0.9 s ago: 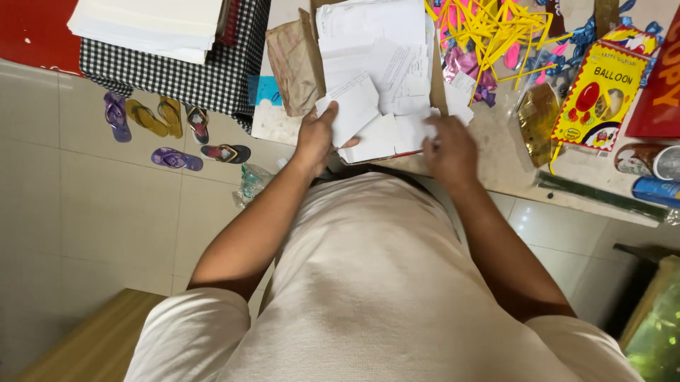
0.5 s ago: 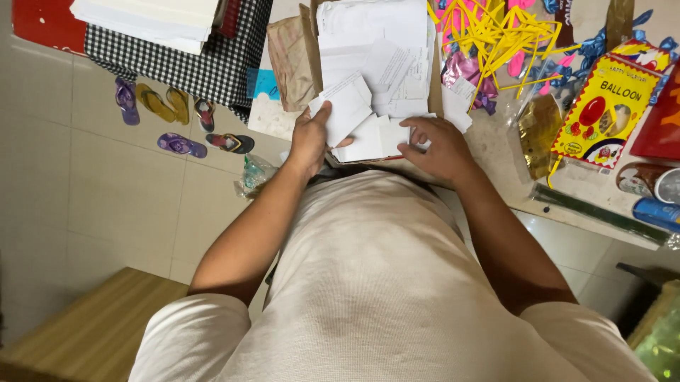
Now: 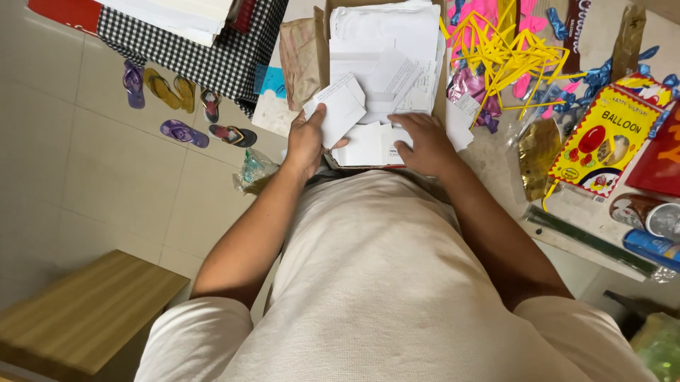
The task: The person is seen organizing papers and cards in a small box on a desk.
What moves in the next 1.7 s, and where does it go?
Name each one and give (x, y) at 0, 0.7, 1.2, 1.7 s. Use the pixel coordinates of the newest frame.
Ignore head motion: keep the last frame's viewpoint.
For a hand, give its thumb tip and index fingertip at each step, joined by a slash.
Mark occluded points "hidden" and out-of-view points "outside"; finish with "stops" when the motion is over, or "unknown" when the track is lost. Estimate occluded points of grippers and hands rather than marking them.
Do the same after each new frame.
left hand: (322, 106)/(329, 101) (329, 107)/(339, 103) (327, 104)/(340, 101) (309, 99)/(331, 106)
right hand: (397, 145)/(391, 119) (397, 122)/(395, 111) (351, 119)/(365, 99) (311, 139)/(334, 102)

